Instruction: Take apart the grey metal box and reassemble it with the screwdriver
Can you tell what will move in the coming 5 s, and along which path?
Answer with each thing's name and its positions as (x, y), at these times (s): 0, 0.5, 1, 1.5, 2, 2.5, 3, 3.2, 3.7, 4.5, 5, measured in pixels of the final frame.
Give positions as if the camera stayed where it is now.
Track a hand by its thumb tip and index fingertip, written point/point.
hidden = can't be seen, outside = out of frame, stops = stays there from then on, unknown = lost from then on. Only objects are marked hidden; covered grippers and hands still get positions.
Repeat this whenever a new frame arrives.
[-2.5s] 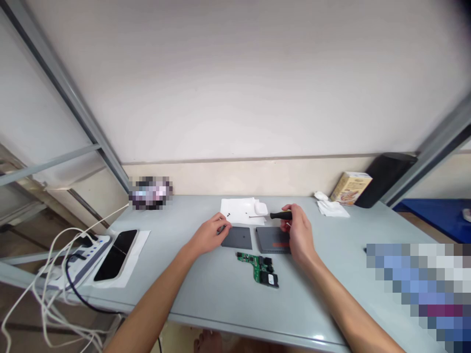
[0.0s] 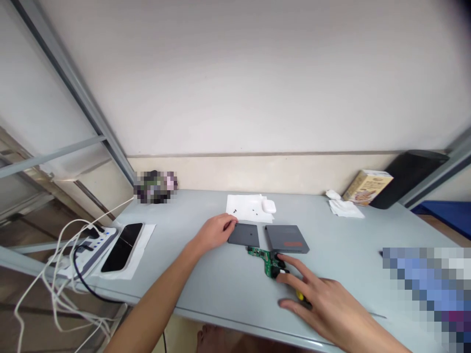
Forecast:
black and yellow screwdriver: (308, 299) (306, 289) (289, 255) (274, 241) (273, 245) stops
green circuit board: (269, 263) (272, 266) (259, 243) (248, 233) stops
right hand: (284, 299)/(279, 285) (286, 285)/(278, 276) (270, 255)/(263, 246) (259, 241)/(253, 235) (259, 246)/(253, 238) stops

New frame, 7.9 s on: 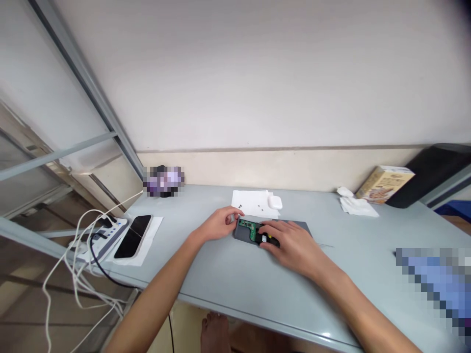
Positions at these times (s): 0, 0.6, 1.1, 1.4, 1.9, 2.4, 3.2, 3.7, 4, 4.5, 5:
black and yellow screwdriver: (274, 240) (303, 222) (312, 222) (300, 213) (285, 211) (287, 210) (292, 208) (292, 214) stops
left hand: (235, 222)/(243, 218) (245, 223)/(251, 218) (260, 244)/(265, 229) (258, 242)/(263, 225) (259, 243)/(261, 231) (260, 244)/(262, 232) (261, 241)/(262, 229) (249, 220)/(251, 219) (248, 220)/(249, 222) (250, 221)/(252, 224) (262, 242)/(261, 219)
right hand: (264, 242)/(260, 235) (290, 216)/(285, 209) (330, 208)/(318, 209) (308, 205)/(303, 207) (289, 208)/(286, 210) (294, 207)/(289, 209) (304, 201)/(296, 207) (304, 203)/(293, 210) (305, 204)/(295, 211) (301, 205)/(295, 209) (294, 210)/(298, 210)

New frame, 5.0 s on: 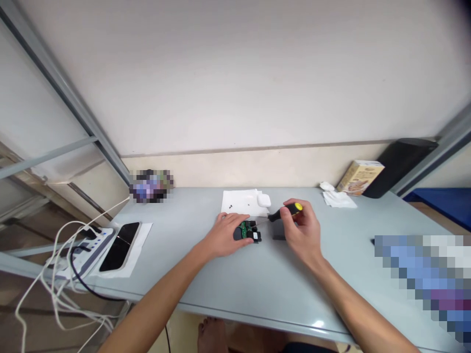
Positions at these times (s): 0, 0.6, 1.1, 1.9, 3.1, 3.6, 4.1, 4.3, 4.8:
black and yellow screwdriver: (280, 214) (275, 215) (255, 205) (261, 206) (266, 203) (266, 203) (266, 204) (265, 203) (263, 206)
left hand: (253, 241)/(252, 218) (254, 242)/(255, 224) (253, 242)/(254, 224) (253, 242)/(254, 224) (246, 230)/(246, 229) (246, 230)/(246, 230) (247, 230)/(247, 230) (247, 229)/(248, 230) (256, 243)/(255, 218)
right hand: (281, 208)/(285, 207) (273, 211)/(276, 210) (250, 204)/(249, 203) (255, 200)/(257, 202) (269, 192)/(267, 193) (269, 192)/(268, 194) (267, 193)/(267, 195) (267, 194)/(266, 195) (260, 197)/(261, 198)

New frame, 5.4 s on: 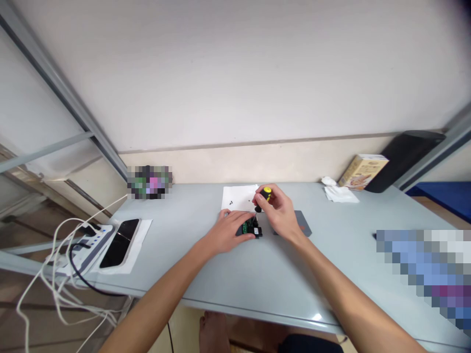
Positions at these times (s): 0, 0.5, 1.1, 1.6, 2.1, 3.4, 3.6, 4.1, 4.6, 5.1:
black and yellow screwdriver: (261, 202) (257, 208) (264, 200) (269, 201) (270, 203) (271, 205) (267, 200) (269, 205) (270, 205) (262, 200)
left hand: (255, 236)/(257, 217) (254, 235)/(256, 220) (253, 235)/(251, 225) (253, 236)/(249, 229) stops
right hand: (257, 194)/(258, 195) (249, 206)/(254, 206) (270, 183)/(255, 188) (269, 184)/(270, 192) (268, 187)/(273, 196) (272, 183)/(275, 195) (278, 180)/(268, 191) (272, 184)/(271, 194) (266, 189)/(274, 195) (267, 190)/(266, 190)

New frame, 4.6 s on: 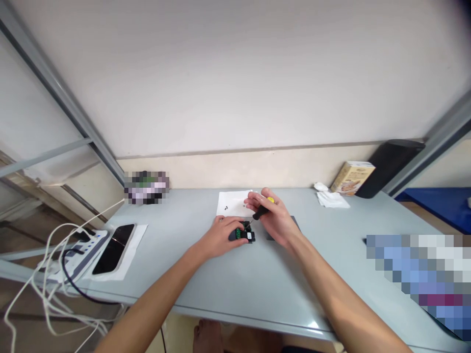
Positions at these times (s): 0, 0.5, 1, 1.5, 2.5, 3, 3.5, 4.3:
right hand: (257, 195)/(265, 201) (258, 196)/(257, 196) (265, 187)/(258, 191) (266, 186)/(263, 194) (268, 185)/(261, 194) (260, 194)/(266, 199) (268, 186)/(263, 193) (269, 186)/(263, 193)

